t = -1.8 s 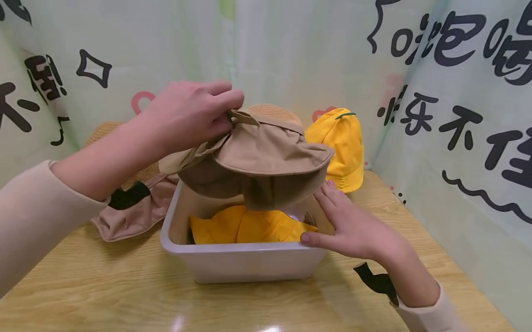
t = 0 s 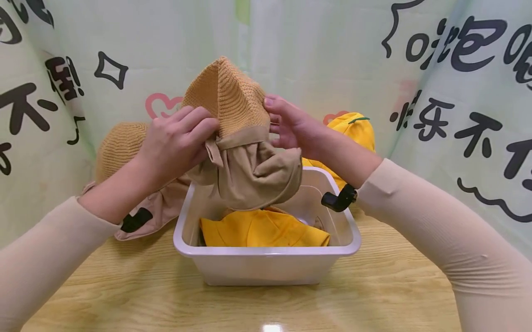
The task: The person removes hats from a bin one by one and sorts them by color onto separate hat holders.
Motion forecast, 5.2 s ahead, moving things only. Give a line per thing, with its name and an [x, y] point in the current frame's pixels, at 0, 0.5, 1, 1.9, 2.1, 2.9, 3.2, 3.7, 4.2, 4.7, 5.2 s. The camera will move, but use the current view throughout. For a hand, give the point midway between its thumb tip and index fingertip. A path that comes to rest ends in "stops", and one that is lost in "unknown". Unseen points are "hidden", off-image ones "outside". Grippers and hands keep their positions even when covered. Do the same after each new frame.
straw hat with tan fabric brim: [239, 134] [236, 143] [231, 145] [205, 121] [207, 117] [205, 122] [199, 121] [183, 115] [158, 110] [140, 106] [129, 100]
left hand: [219, 129] [222, 137] [231, 116] [199, 96] [198, 93] [190, 97] [179, 91] [153, 79] [123, 65] [103, 59] [82, 49]
right hand: [263, 105] [256, 115] [252, 117] [247, 98] [241, 97] [241, 106] [243, 104] [236, 99] [218, 95] [199, 93] [190, 91]

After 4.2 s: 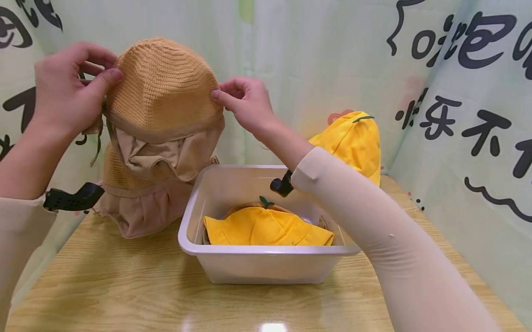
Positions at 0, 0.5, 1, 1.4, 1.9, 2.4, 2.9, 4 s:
straw hat with tan fabric brim: [164, 111] [146, 106] [136, 101] [130, 121] [130, 137] [135, 151] [135, 156] [138, 166]
left hand: [130, 67] [110, 61] [90, 51] [91, 75] [93, 96] [105, 113] [145, 121] [159, 129]
right hand: [222, 95] [204, 94] [195, 92] [185, 108] [179, 123] [178, 130] [151, 119] [165, 138]

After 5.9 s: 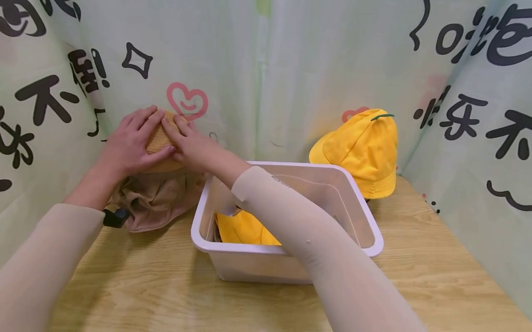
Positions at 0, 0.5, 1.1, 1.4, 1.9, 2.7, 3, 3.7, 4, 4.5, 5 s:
yellow bucket hat with green sprout: [246, 231] [246, 231] [246, 231] [246, 231] [246, 231] [246, 231] [246, 231] [280, 230] stops
left hand: [179, 133] [171, 128] [173, 134] [175, 129] [218, 173] [251, 226] unknown
right hand: [176, 137] [169, 140] [172, 143] [193, 143] [226, 156] [254, 190] [256, 207] [266, 213] stops

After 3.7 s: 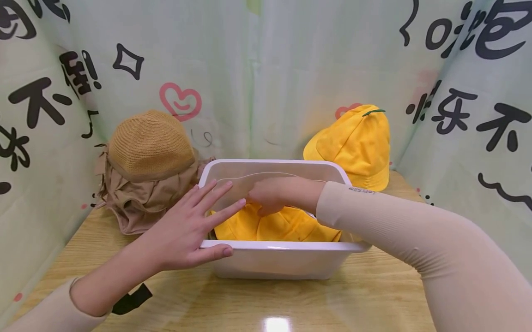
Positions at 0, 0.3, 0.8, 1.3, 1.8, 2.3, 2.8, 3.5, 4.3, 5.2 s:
yellow bucket hat with green sprout: [274, 226] [275, 226] [274, 226] [274, 226] [274, 223] [273, 220] [276, 208] [285, 170] [312, 130] [354, 108]
right hand: [261, 210] [258, 209] [256, 210] [258, 208] [261, 205] [278, 197] [277, 174] [295, 134] [323, 89] [379, 63]

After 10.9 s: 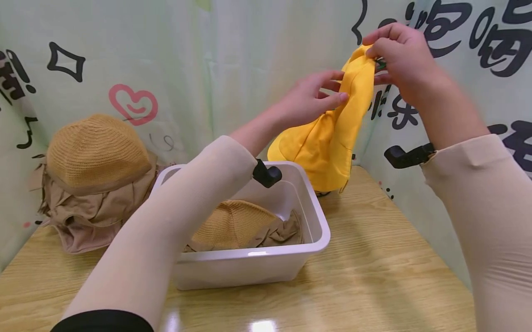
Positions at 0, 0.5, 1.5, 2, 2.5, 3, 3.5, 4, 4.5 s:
yellow bucket hat with green sprout: [352, 111] [335, 107] [332, 99] [323, 87] [325, 104] [326, 116] [321, 126] [323, 123] [318, 128]
left hand: [354, 90] [334, 81] [335, 85] [312, 72] [302, 84] [299, 97] [296, 107] [299, 105] [297, 110]
right hand: [369, 48] [354, 53] [344, 76] [359, 68] [367, 76] [364, 87] [358, 98] [361, 96] [357, 104]

